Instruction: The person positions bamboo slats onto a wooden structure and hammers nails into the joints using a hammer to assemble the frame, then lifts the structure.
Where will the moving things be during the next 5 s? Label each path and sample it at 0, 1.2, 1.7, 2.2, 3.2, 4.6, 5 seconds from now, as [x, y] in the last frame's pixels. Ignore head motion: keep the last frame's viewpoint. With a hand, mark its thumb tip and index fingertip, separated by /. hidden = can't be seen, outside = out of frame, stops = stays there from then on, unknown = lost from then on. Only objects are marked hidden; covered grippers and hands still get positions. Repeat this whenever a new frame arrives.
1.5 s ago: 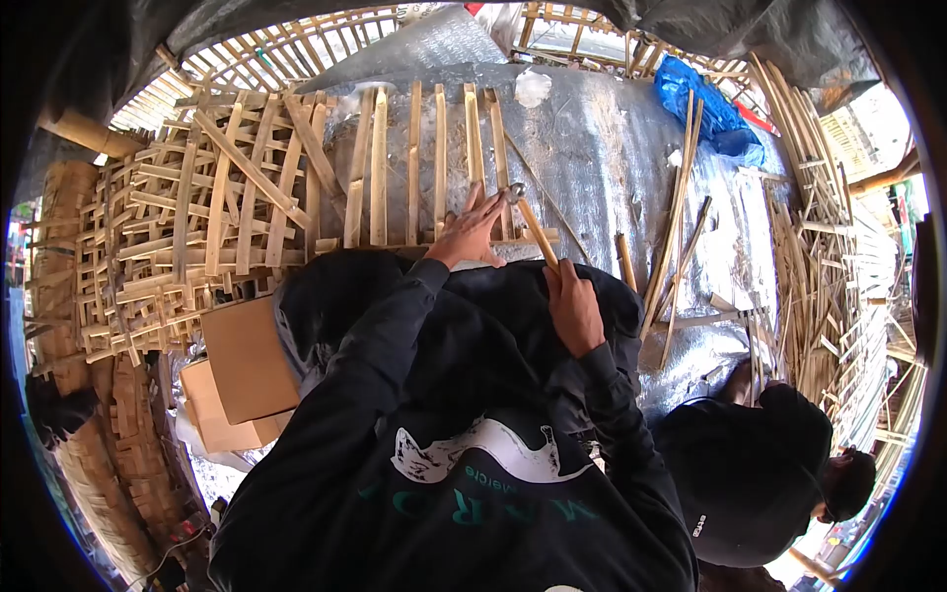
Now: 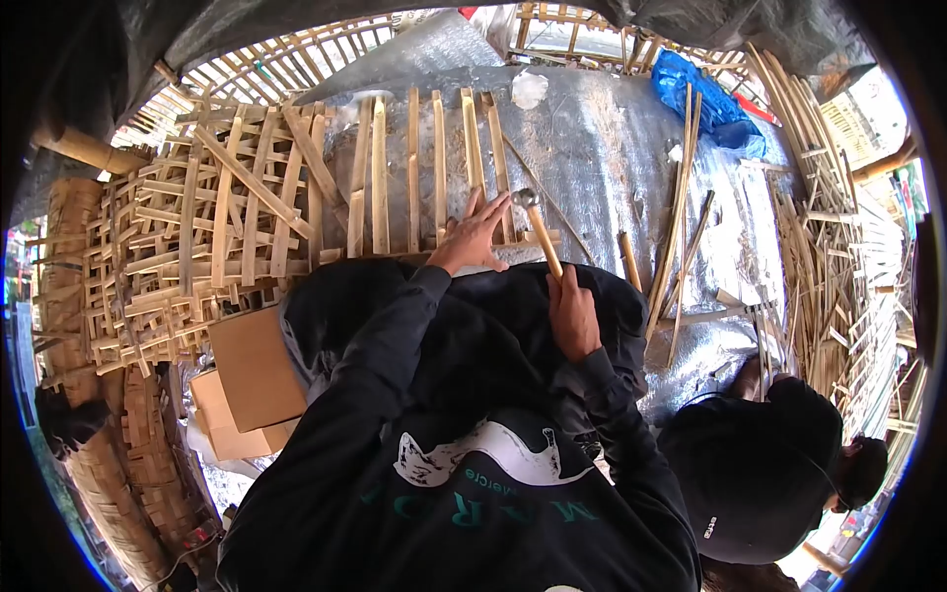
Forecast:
wooden-handled hammer: [546, 244] [540, 260] [543, 255] [549, 235] [539, 258] [544, 258] [540, 268]

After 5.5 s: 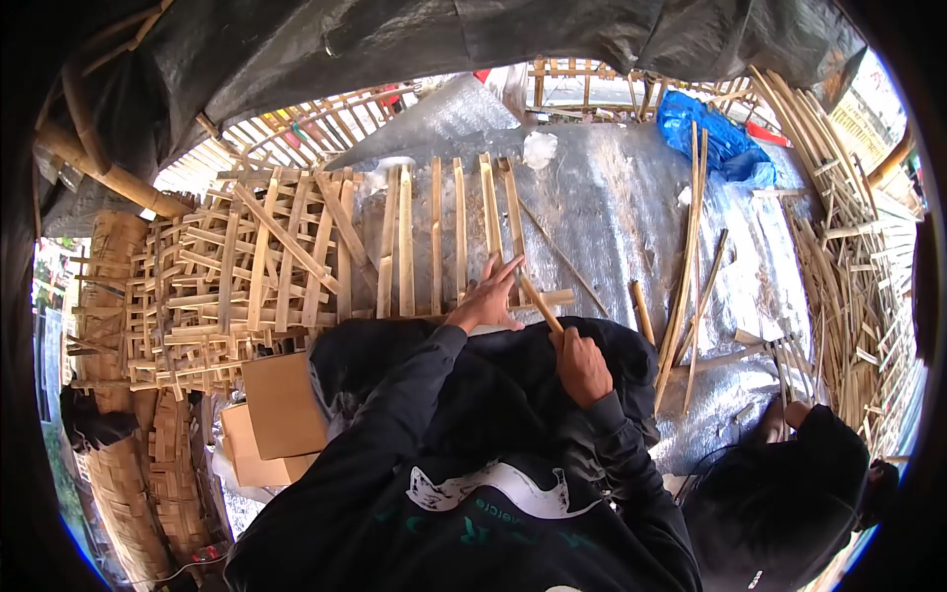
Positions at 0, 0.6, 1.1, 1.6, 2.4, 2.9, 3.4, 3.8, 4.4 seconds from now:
wooden-handled hammer: [545, 309] [551, 305] [548, 328] [564, 327] [618, 332] [616, 333] [614, 332] [591, 285] [618, 313]
comb-like bamboo slat frame: [448, 255] [449, 257] [449, 256] [451, 258] [449, 247] [448, 248] [415, 163] [408, 139] [472, 274]
left hand: [518, 326]/[521, 263] [523, 329]/[523, 261] [525, 329]/[523, 266] [523, 331]/[525, 263] [513, 235]/[488, 210] [501, 238]/[477, 218] [436, 123]/[445, 124] [350, 56]/[387, 33] [420, 248]/[439, 233]
right hand: [554, 338]/[569, 342] [551, 337]/[565, 342] [551, 353]/[566, 357] [565, 351]/[576, 361] [602, 347]/[604, 363] [600, 347]/[604, 359] [598, 345]/[601, 357] [578, 304]/[571, 303] [595, 340]/[594, 336]

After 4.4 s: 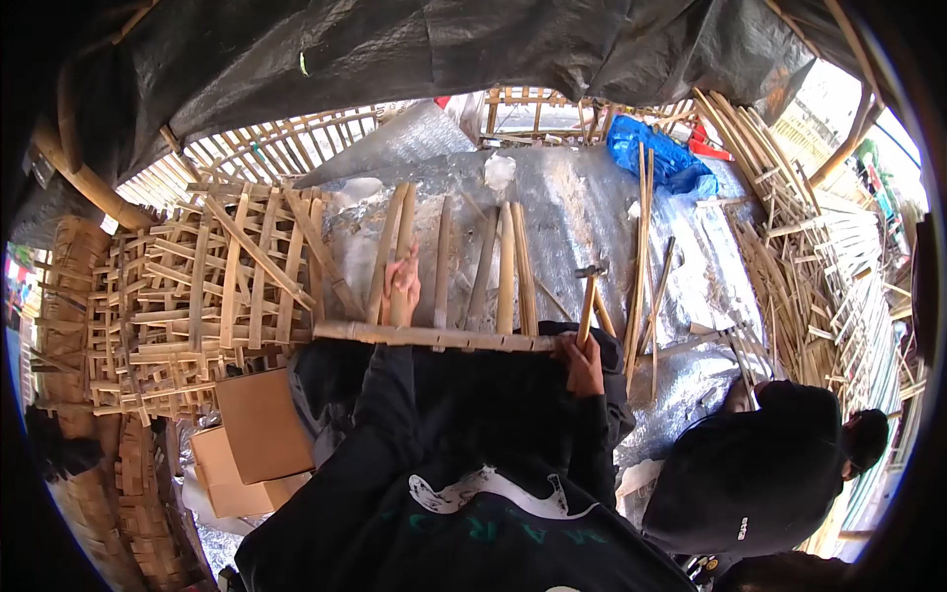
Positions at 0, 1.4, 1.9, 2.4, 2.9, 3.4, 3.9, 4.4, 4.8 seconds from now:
wooden-handled hammer: [586, 311] [583, 287] [581, 290] [591, 293] stops
comb-like bamboo slat frame: [448, 284] [448, 265] [452, 261] [451, 268] stops
left hand: [395, 262]/[412, 248] [412, 256]/[431, 243] [404, 255]/[427, 242] [415, 309]/[409, 298] [436, 367]/[429, 367] [489, 269]/[469, 250] [480, 270]/[459, 259] [379, 305]/[366, 316] [402, 310]/[389, 325]
right hand: [568, 337]/[566, 334] [561, 308]/[563, 306] [560, 307]/[564, 307] [569, 304]/[572, 307] [571, 298]/[579, 305] [569, 299]/[572, 301] [570, 300]/[566, 298] [571, 299]/[570, 296] [575, 297]/[577, 291]

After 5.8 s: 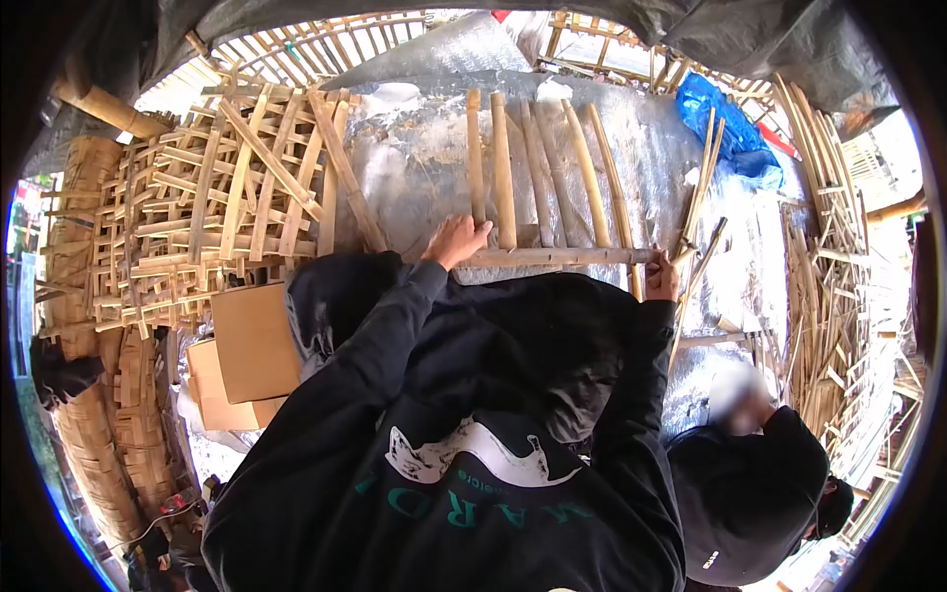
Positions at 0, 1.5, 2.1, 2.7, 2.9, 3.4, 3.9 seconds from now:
wooden-handled hammer: [673, 260] [520, 284] [537, 246] [521, 270] [525, 245] [519, 276] [520, 272]
left hand: [488, 222]/[466, 231] [469, 271]/[481, 238] stops
right hand: [668, 249]/[654, 243] [530, 302]/[536, 325] [546, 277]/[547, 300] [538, 284]/[546, 288] [536, 276]/[544, 275] [536, 293]/[547, 288] [538, 296]/[552, 290]

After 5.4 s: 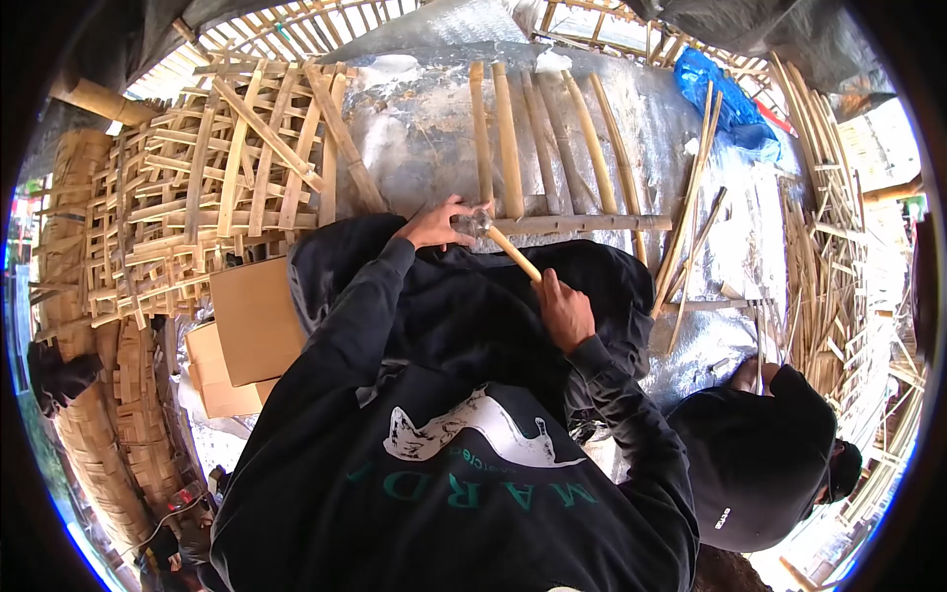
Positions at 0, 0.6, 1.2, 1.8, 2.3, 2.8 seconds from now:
wooden-handled hammer: [519, 259] [528, 264] [620, 273] [631, 273] [628, 273] [633, 246]
comb-like bamboo slat frame: [555, 163] [558, 166] [552, 164] [560, 138] outside [379, 156]
left hand: [471, 246]/[488, 204] [471, 245]/[491, 205] [596, 239]/[592, 203] [605, 187]/[588, 181] outside [275, 190]/[281, 198]
right hand: [533, 288]/[547, 286] [538, 296]/[552, 299] [596, 294]/[597, 306] [601, 302]/[606, 308] [598, 300]/[605, 306] [617, 270]/[617, 283]

